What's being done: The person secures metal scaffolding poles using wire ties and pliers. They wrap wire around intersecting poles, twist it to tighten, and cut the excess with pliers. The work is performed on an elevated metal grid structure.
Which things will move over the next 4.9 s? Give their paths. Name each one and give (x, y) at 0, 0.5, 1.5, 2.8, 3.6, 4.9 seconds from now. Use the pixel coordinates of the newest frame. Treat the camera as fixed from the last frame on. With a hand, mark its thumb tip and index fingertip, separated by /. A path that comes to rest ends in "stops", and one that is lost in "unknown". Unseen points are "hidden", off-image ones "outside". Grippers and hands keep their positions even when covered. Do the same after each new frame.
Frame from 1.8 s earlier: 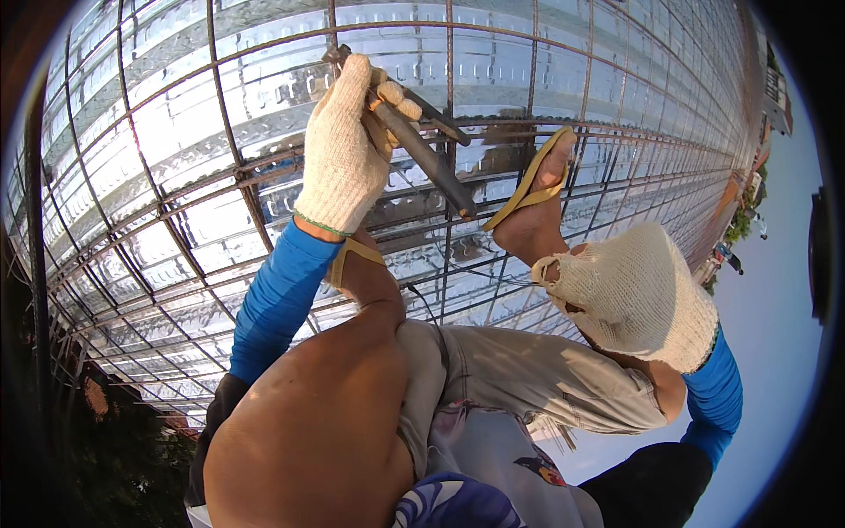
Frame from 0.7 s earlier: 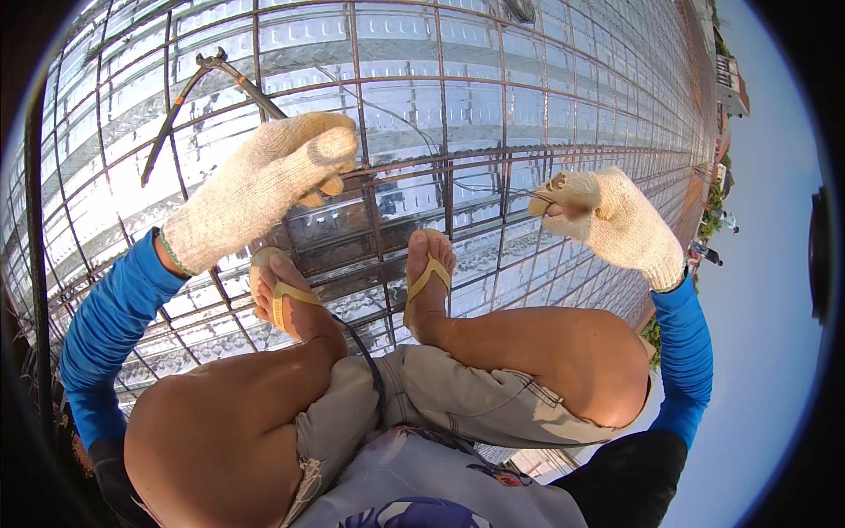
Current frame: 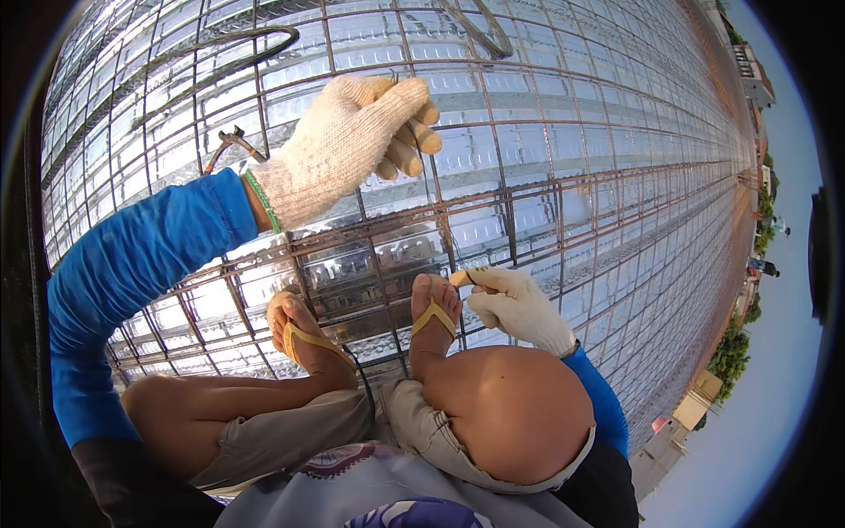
thin tie wire strands: (479, 243) (477, 251) (520, 253) (525, 273) (509, 259) (484, 211)
left hand: (421, 85)/(427, 124) (456, 185)/(469, 207) (518, 213)/(501, 194) (501, 200)/(494, 192) (495, 197)/(502, 203) (479, 138)/(486, 144)
right hand: (478, 297)/(461, 284) (477, 292)/(485, 251) (525, 273)/(517, 265) (526, 287)/(523, 279) (512, 285)/(512, 268) (495, 250)/(484, 238)

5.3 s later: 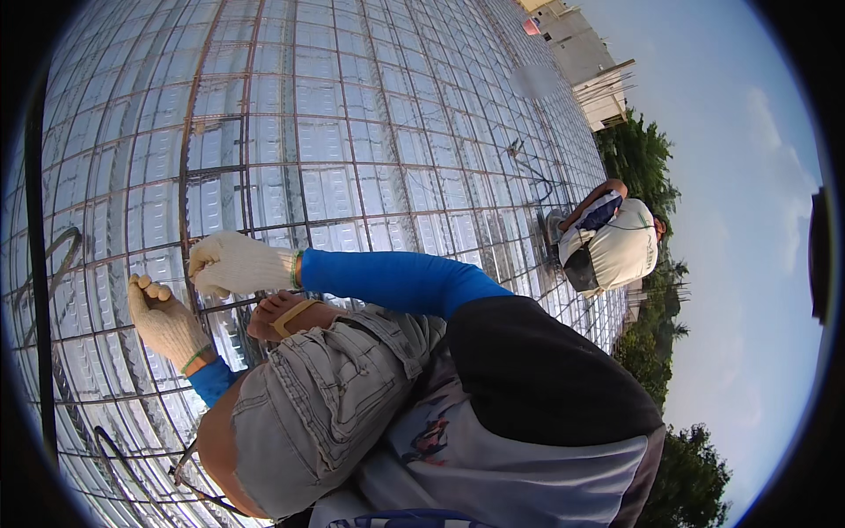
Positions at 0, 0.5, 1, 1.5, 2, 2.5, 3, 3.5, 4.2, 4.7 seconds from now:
thin tie wire strands: (185, 279) (171, 273) (127, 329) (129, 310) (132, 294) (117, 202) (59, 228) (163, 256) (245, 258) (233, 269)
left hand: (130, 286)/(135, 274) (106, 274)/(111, 262) (51, 294)/(53, 276) (81, 312)/(84, 300) (111, 335)/(115, 325) (97, 290)/(99, 285) (56, 313)/(60, 318) (129, 292)/(132, 279) (214, 336)/(200, 337) (197, 341)/(189, 339)
right hand: (206, 285)/(206, 283) (186, 285)/(188, 281) (141, 319)/(125, 316) (113, 337)/(103, 334) (146, 268)/(154, 266) (157, 111)/(137, 109) (95, 134)/(83, 117) (174, 247)/(163, 235) (261, 248)/(262, 246) (242, 265)/(244, 259)

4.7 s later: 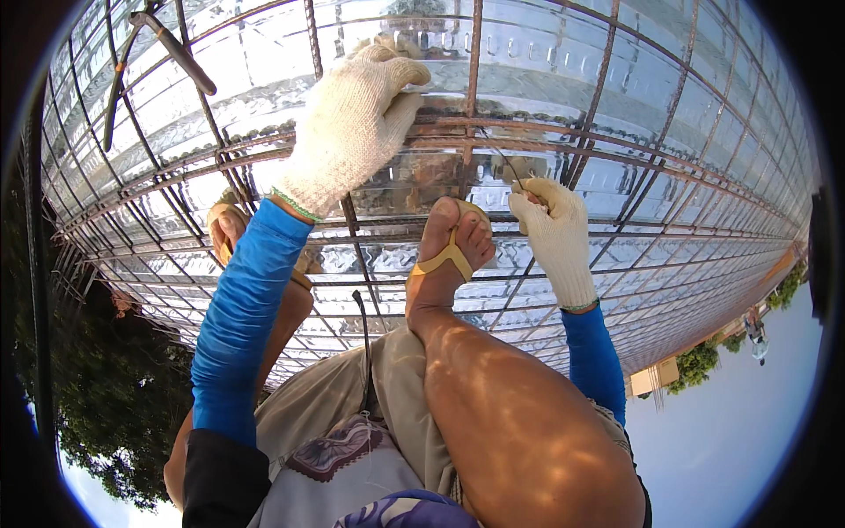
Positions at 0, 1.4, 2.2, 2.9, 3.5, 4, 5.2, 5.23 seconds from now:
thin tie wire strands: (511, 169) (505, 168) (523, 164) (485, 140) (490, 139) (510, 168) (392, 169) (392, 169)
left hand: (418, 97)/(425, 77) (445, 140)/(445, 100) (457, 155)/(450, 119) (455, 147)/(451, 107) (441, 107)/(446, 76) (445, 141)/(423, 110) (302, 153)/(303, 118) (303, 152)/(304, 118)
right hand: (515, 197)/(518, 189) (507, 192)/(515, 176) (519, 202)/(523, 184) (491, 163)/(483, 154) (487, 172)/(484, 161) (509, 200)/(510, 194) (394, 199)/(392, 198) (393, 197)/(391, 196)

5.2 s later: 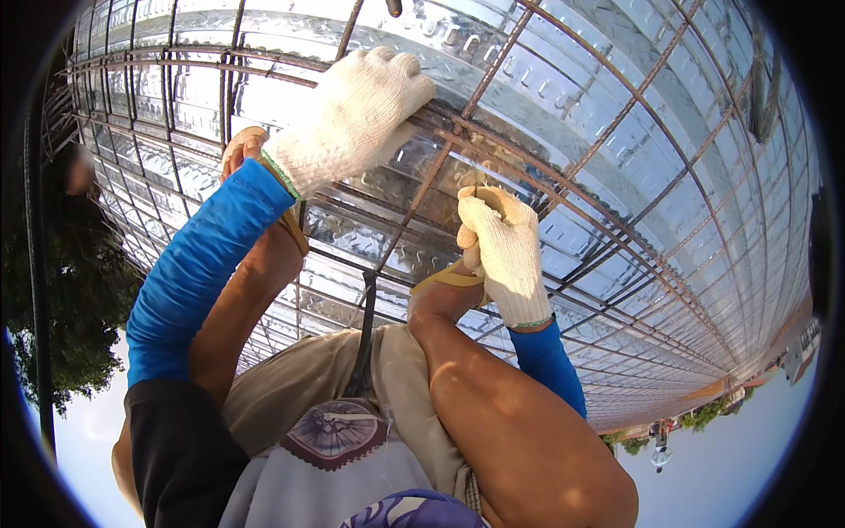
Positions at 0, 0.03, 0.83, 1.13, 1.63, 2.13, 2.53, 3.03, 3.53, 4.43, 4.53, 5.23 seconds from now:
thin tie wire strands: (475, 178) (475, 178) (473, 172) (476, 163) (490, 204) (553, 267) (563, 277) (610, 279) (612, 257) (618, 245) (612, 238) (614, 232)
left hand: (403, 118)/(426, 88) (405, 118)/(428, 88) (424, 108)/(454, 81) (432, 122)/(461, 82) (424, 118)/(450, 94) (553, 141)/(555, 121) (585, 137)/(568, 126) (615, 164)/(624, 152) (605, 193)/(619, 190) (624, 190)/(636, 178) (624, 187)/(634, 174) (640, 196)/(638, 191)
right hand: (467, 205)/(459, 203) (467, 204)/(459, 200) (463, 194)/(455, 191) (470, 192)/(461, 189) (484, 230)/(474, 226) (538, 287)/(530, 278) (545, 288)/(548, 277) (597, 297)/(603, 292) (601, 276)/(612, 269) (602, 254)/(607, 249) (605, 248)/(601, 247) (613, 239)/(614, 253)

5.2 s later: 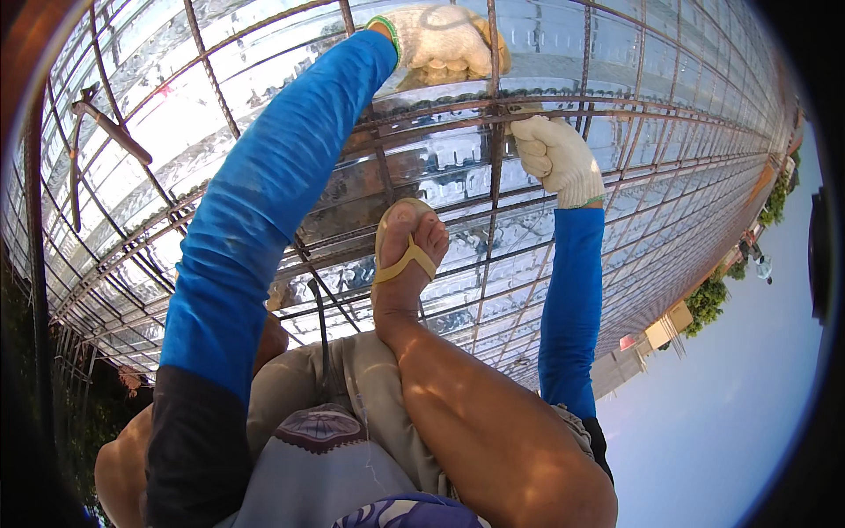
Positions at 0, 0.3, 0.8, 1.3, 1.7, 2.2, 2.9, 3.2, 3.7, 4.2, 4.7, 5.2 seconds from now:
thin tie wire strands: (510, 116) (508, 118) (507, 112) (516, 116) (520, 128) (516, 133) (517, 135) (518, 138) (529, 97) (537, 87) (563, 96) (599, 125)
left hand: (494, 62)/(497, 58) (487, 62)/(486, 61) (485, 64)/(477, 68) (472, 82)/(474, 71) (472, 99)/(480, 88) (486, 98)/(501, 74) (498, 114)/(503, 104) (497, 124)/(506, 111) (513, 115)/(509, 105) (507, 114)/(501, 99) (505, 117)/(500, 101) (521, 91)/(529, 78)
right hand: (515, 122)/(527, 135) (520, 125)/(535, 148) (522, 117)/(522, 128) (527, 135)/(525, 127) (527, 144)/(528, 134) (514, 145)/(519, 140) (514, 153)/(517, 148) (513, 160)/(521, 158) (543, 96)/(551, 88) (502, 132)/(519, 122) (498, 129)/(506, 130) (493, 129)/(507, 129)

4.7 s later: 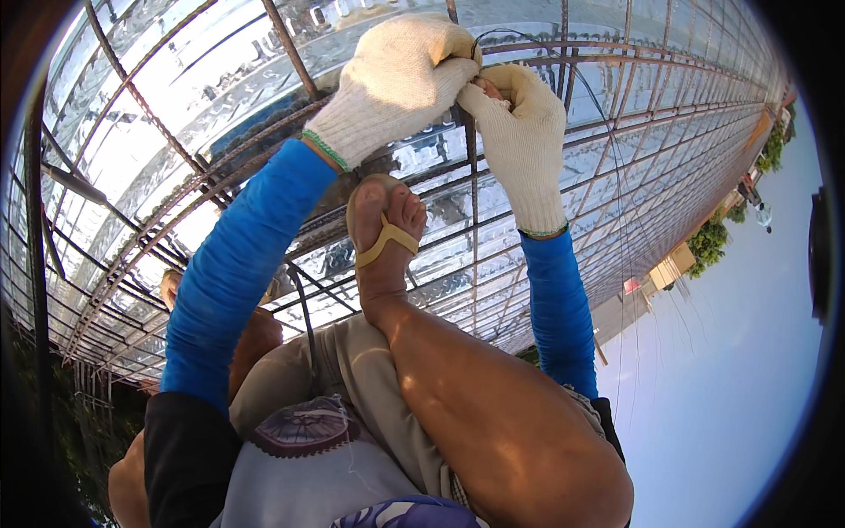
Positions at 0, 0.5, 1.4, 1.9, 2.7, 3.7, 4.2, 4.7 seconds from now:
thin tie wire strands: (541, 44) (588, 76) (556, 56) (582, 97) (592, 122) (654, 165) (663, 149) (608, 118)
left hand: (475, 72)/(467, 55) (487, 42)/(498, 26) (439, 1)/outside (464, 72)/(477, 66) (470, 62)/(482, 60) (465, 40)/(481, 34) (463, 60)/(480, 37) (457, 57)/(476, 48)
right hand: (467, 87)/(478, 87) (462, 88)/(479, 86) (484, 117)/(508, 87) (462, 102)/(472, 92) (421, 130)/(435, 116) (499, 75)/(503, 63) (498, 80)/(509, 70) (484, 86)/(504, 88)

